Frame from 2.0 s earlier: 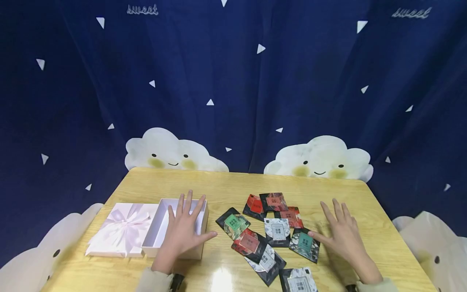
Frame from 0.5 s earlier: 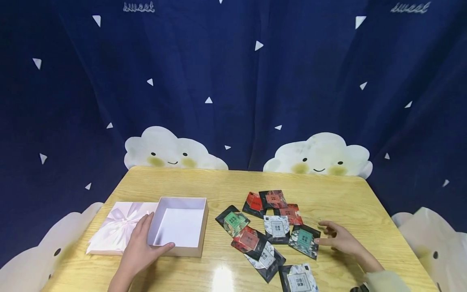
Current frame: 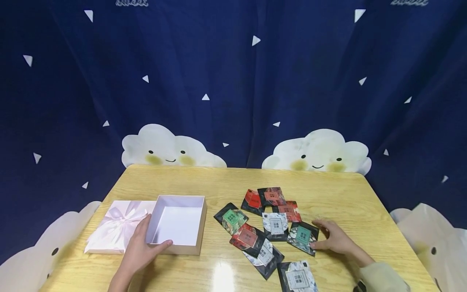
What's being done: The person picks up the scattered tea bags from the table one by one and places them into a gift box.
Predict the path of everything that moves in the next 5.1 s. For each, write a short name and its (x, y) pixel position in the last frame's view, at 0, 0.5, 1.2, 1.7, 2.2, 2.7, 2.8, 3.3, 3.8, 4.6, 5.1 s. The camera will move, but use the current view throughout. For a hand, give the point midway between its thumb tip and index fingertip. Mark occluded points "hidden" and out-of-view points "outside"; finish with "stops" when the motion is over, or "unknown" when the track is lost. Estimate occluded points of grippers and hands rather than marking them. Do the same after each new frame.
dark tea bag with teal label: (303, 238) (303, 237) (313, 237) (319, 232) (306, 221) (287, 215) (283, 214) (270, 207) (258, 198) (237, 192) (221, 193)
right hand: (312, 233) (310, 234) (325, 229) (331, 224) (318, 213) (299, 206) (295, 205) (285, 199) (272, 191) (252, 183) (235, 183)

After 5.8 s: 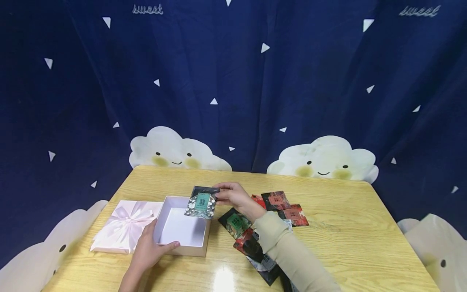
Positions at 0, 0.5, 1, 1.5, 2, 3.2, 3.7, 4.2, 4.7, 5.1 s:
dark tea bag with teal label: (202, 202) (190, 213) (189, 227) stops
right hand: (216, 192) (203, 200) (201, 205) (213, 204) (230, 205) (271, 201) (280, 195) (281, 197) stops

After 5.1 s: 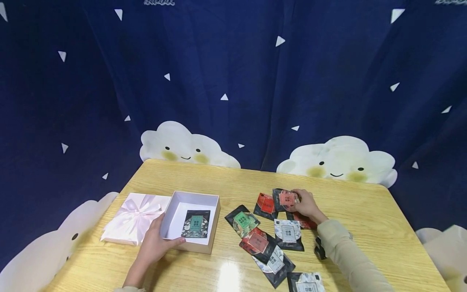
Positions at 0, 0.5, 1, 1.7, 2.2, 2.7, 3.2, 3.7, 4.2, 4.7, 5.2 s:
black and dark red tea bag: (287, 200) (288, 202) (290, 203) (290, 197) (284, 195) (277, 195) (269, 195) (259, 194) (242, 195) (224, 199) (205, 208)
right hand: (292, 200) (295, 197) (299, 195) (299, 189) (295, 188) (288, 188) (280, 188) (270, 186) (253, 187) (235, 191) (216, 200)

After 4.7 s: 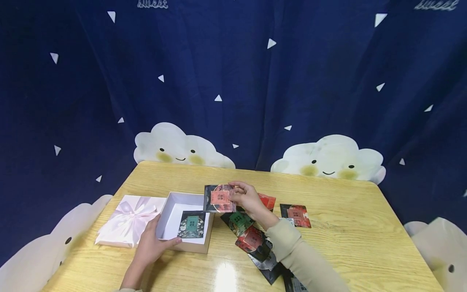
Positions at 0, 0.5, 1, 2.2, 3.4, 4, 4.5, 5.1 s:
black and dark red tea bag: (220, 198) (201, 208) (190, 220) (185, 226) stops
right hand: (230, 191) (211, 199) (202, 205) (219, 205) (255, 198) (274, 193) (286, 197) (296, 201)

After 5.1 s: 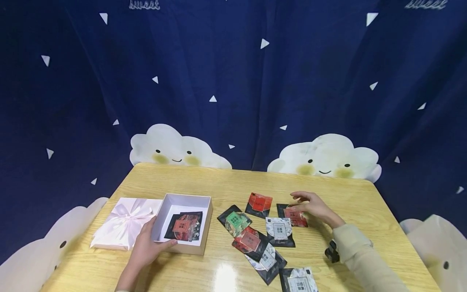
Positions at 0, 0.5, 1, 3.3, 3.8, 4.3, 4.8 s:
black and bright red tea bag: (293, 216) (293, 216) (292, 215) (291, 199) (289, 198) (283, 197) (272, 195)
right hand: (293, 201) (296, 207) (299, 212) (304, 194) (304, 191) (298, 190) (287, 189)

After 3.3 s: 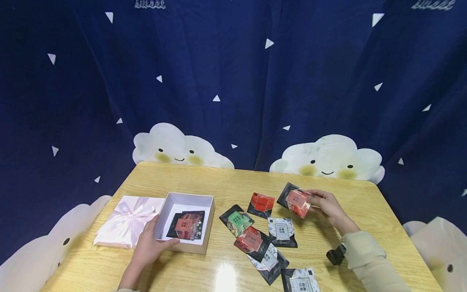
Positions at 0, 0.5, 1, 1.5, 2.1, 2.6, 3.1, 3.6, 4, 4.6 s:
black and bright red tea bag: (295, 200) (293, 198) (288, 196) (278, 194) (262, 198) (248, 197) (232, 199) (214, 204) (203, 209) (191, 212)
right hand: (306, 195) (307, 192) (300, 191) (290, 189) (274, 190) (260, 189) (245, 192) (226, 196) (214, 199) (202, 201)

